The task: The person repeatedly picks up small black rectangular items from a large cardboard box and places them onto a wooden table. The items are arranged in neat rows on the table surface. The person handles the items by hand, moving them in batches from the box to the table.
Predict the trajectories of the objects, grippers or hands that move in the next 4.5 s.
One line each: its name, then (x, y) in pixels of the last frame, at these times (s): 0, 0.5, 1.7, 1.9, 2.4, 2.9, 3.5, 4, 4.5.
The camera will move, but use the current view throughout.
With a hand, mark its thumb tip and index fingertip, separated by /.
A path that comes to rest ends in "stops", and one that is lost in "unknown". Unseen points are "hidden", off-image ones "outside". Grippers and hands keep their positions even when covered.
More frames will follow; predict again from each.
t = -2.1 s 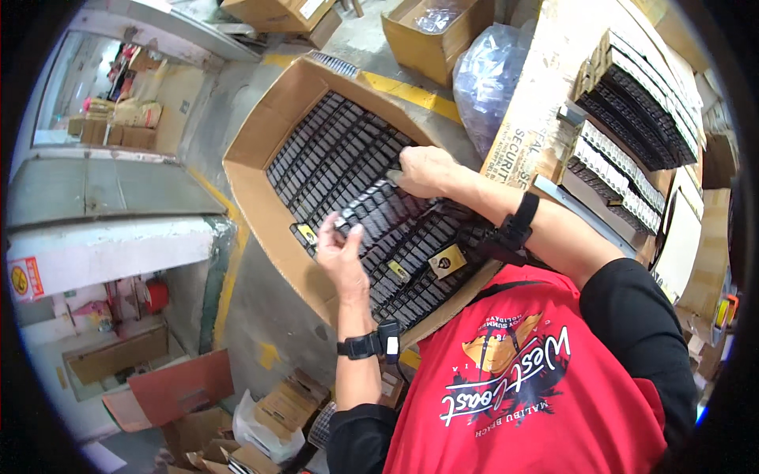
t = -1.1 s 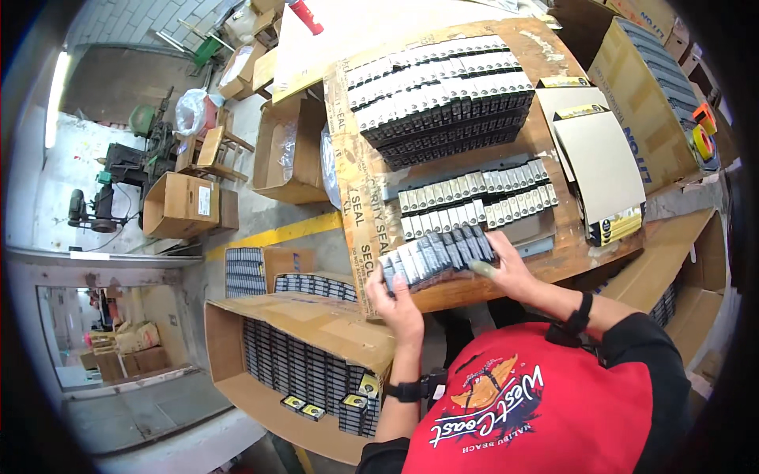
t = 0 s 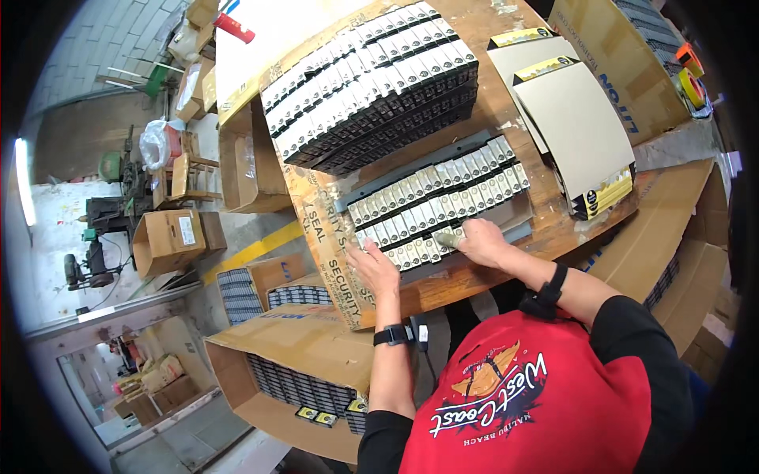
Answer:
small black box: hidden hidden hidden hidden hidden (663, 194) (682, 224) (614, 303) hidden
left hand: (369, 242)/(349, 244) (432, 240)/(401, 218) (317, 358)/(313, 353) (296, 351)/(285, 333) (682, 268)/(679, 258) (596, 264)/(591, 261) (621, 257)/(618, 249) (615, 316)/(607, 310) (589, 283)/(583, 277)
right hand: (440, 240)/(470, 244) (473, 247)/(478, 238) (478, 343)/(477, 332) (646, 283)/(650, 267) (643, 275)/(640, 278) (656, 191)/(660, 191) (682, 226)/(685, 222) (611, 312)/(611, 313) (597, 335)/(599, 327)

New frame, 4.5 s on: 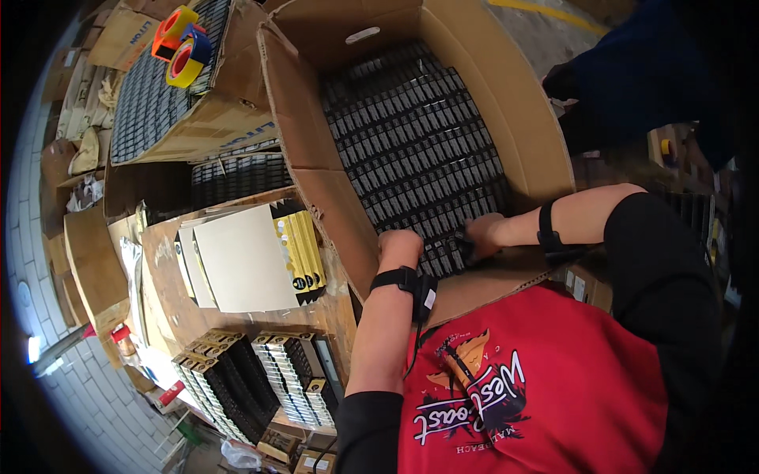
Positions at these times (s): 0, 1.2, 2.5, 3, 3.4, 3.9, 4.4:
row of small black boxes: (436, 251) (434, 250) (423, 192) (419, 194) (338, 139) (309, 373) (314, 365)
left hand: (410, 255)/(406, 254) (410, 244)/(403, 245) (383, 202)/(376, 206) (385, 202)/(377, 202) (304, 213)/(267, 198) (340, 383)/(320, 383) (319, 371)/(313, 376)
right hand: (475, 258)/(476, 237) (451, 236)/(460, 236) (461, 200)/(454, 170) (439, 189)/(445, 178) (393, 121)/(376, 76) (316, 349)/(299, 336) (295, 337)/(279, 317)

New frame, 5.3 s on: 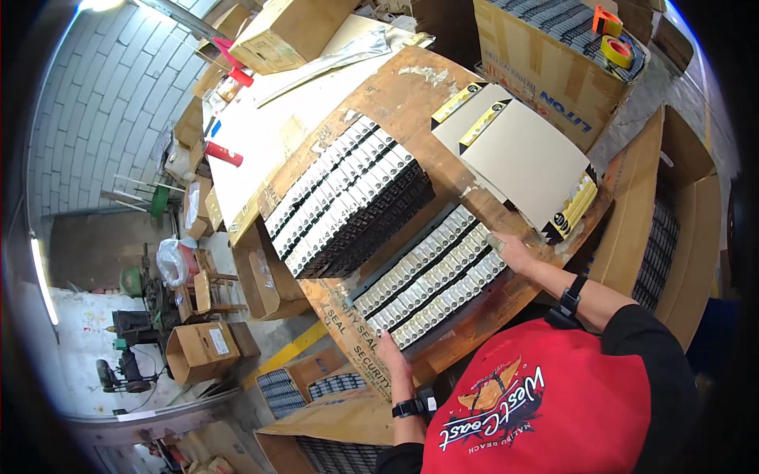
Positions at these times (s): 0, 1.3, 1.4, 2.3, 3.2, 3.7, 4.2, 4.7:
row of small black boxes: (425, 319) (300, 232) (300, 232) (300, 232) (300, 232) (300, 232) (300, 232) hidden
row of small black boxes: (480, 276) (370, 161) (370, 161) (370, 161) (370, 161) (370, 161) (370, 161) hidden
cardboard sheet with rows of small boxes: (422, 270) (313, 174) (313, 174) (313, 174) (313, 174) (313, 174) (313, 174) hidden
grey cardboard sheet with yellow edges: (525, 164) (521, 158) (520, 155) (481, 255) (464, 303) (449, 285) (431, 287) (424, 285)
left hand: (382, 333)/(389, 329) (414, 301)/(420, 295) (418, 299)/(424, 293) (424, 277)/(417, 262) (398, 311)/(396, 301) (402, 299)/(399, 288) (429, 340)/(427, 336) (442, 344)/(435, 335)
right hand: (488, 240)/(481, 236) (492, 114)/(487, 107) (494, 108)/(489, 101) (517, 190)/(513, 186) (475, 243)/(467, 237) (454, 231)/(450, 223) (483, 266)/(470, 260) (495, 255)/(499, 250)

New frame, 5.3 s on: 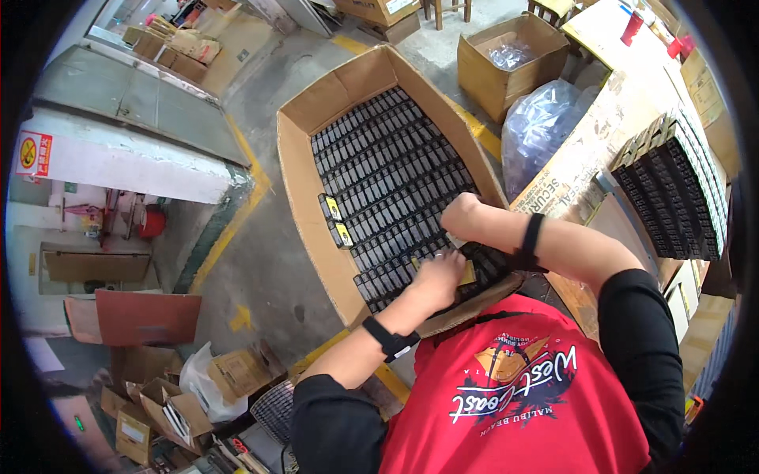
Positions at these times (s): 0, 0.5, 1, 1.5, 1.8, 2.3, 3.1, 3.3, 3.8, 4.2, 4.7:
small yellow and black box: (464, 273) (422, 244) (387, 228) (383, 238) (411, 240) (397, 244) hidden hidden hidden hidden hidden
small yellow and black box: (457, 238) (431, 212) (407, 198) (415, 193) (401, 211) (392, 229) hidden hidden hidden hidden hidden
row of small black boxes: hidden hidden hidden hidden hidden hidden (395, 275) (404, 268) (388, 201) (623, 200) (609, 217)
left hand: (452, 291)/(453, 260) (419, 267)/(416, 241) (389, 245)/(390, 225) (386, 257)/(376, 222) (398, 256)/(402, 226) (386, 250)/(380, 225) (371, 276)/(371, 275) (372, 268)/(374, 267) (346, 211)/(337, 210) (600, 213)/(591, 178) (590, 197)/(581, 197)
right hand: (467, 235)/(461, 223) (448, 227)/(452, 221) (420, 210)/(410, 209) (426, 207)/(419, 198) (418, 214)/(412, 215) (394, 220)/(403, 230) (407, 260)/(422, 246) (426, 262)/(440, 258) (430, 193)/(425, 184) (639, 221)/(633, 213) (621, 238)/(618, 241)

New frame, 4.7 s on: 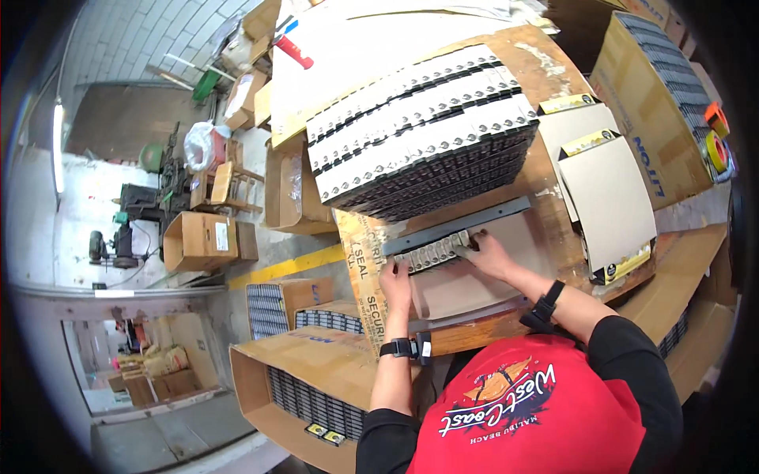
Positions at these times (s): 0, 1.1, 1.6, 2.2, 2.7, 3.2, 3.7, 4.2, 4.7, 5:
row of small black boxes: hidden hidden (672, 303) (665, 300) (666, 308) hidden (547, 236) (502, 228) (505, 225) (508, 220)
left hand: (405, 260)/(402, 268) (536, 236)/(536, 217) (680, 297)/(683, 288) (668, 294)/(668, 283) (669, 299)/(672, 291) unknown
right hand: (458, 250)/(467, 242) (633, 319)/(627, 296) (675, 321)/(682, 320) (673, 315)/(672, 315) (671, 323)/(676, 321) unknown

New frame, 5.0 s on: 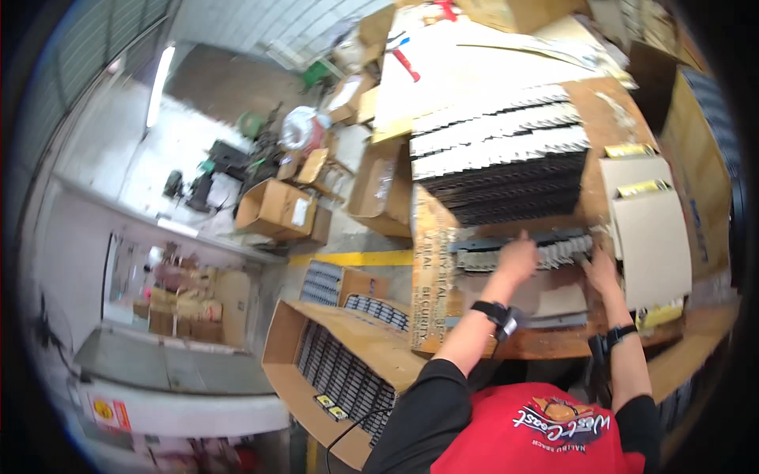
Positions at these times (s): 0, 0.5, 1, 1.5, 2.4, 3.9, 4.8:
row of small black boxes: hidden hidden hidden (678, 398) (689, 378) (497, 277) (515, 263)
left hand: (539, 260)/(533, 248) (541, 273)/(547, 239) (555, 250)/(550, 218) (686, 393)/(690, 388) (691, 382)/(698, 366) (454, 294)/(450, 287) (311, 394)/(317, 390)
right hand: (578, 257)/(595, 237) (583, 257)/(598, 235) (684, 306)/(684, 285) (674, 411)/(675, 410) unknown

